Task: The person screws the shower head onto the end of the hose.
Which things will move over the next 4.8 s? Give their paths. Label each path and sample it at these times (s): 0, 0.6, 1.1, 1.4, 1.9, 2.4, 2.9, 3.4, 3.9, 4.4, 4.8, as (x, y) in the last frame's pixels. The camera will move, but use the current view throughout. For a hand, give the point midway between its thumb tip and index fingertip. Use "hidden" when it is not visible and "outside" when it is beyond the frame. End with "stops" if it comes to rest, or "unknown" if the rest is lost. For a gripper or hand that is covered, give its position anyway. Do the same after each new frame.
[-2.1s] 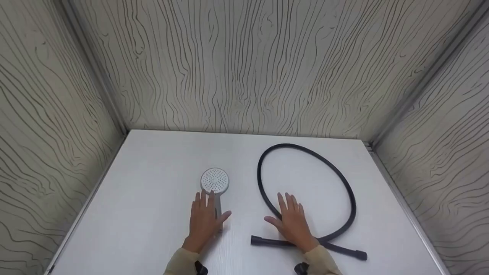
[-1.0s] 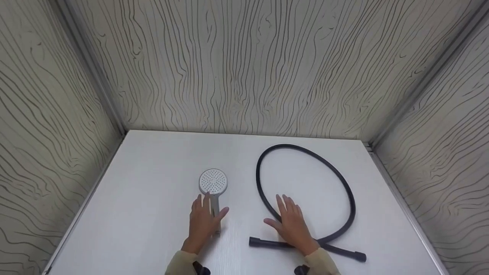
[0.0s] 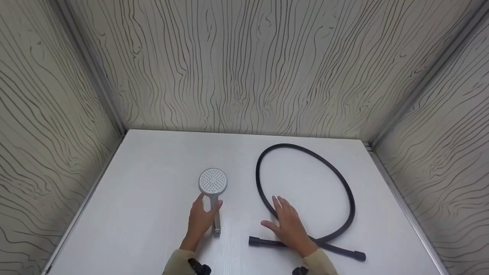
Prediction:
right hand: (273, 215) (269, 219) (265, 223) (263, 226) (260, 230) (259, 237) (258, 242) (257, 246) (259, 250) stops

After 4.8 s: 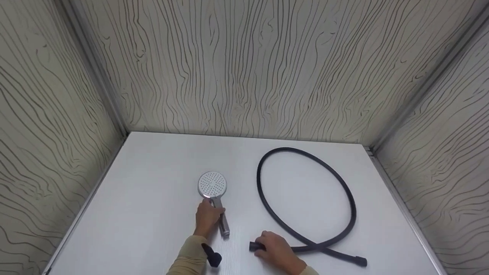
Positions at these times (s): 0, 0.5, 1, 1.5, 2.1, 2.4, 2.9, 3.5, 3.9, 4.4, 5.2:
chrome shower head: (215, 193) (216, 193) (216, 194) (216, 195) (217, 196) (216, 194) (215, 189) (213, 185) (212, 183) (215, 180) (221, 178)
left hand: (224, 212) (224, 217) (224, 216) (223, 217) (226, 216) (227, 214) (228, 210) (227, 207) (228, 204) (229, 203) (233, 202)
right hand: (261, 256) (262, 254) (262, 251) (262, 249) (262, 247) (263, 245) (263, 239) (264, 234) (267, 229) (269, 225) (270, 223)

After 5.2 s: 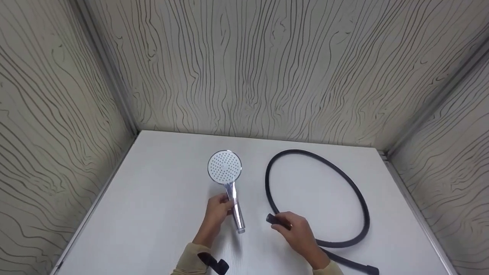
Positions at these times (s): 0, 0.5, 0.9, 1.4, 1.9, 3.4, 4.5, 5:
chrome shower head: (228, 180) (222, 180) (215, 179) (216, 180) (217, 182) (216, 186) stops

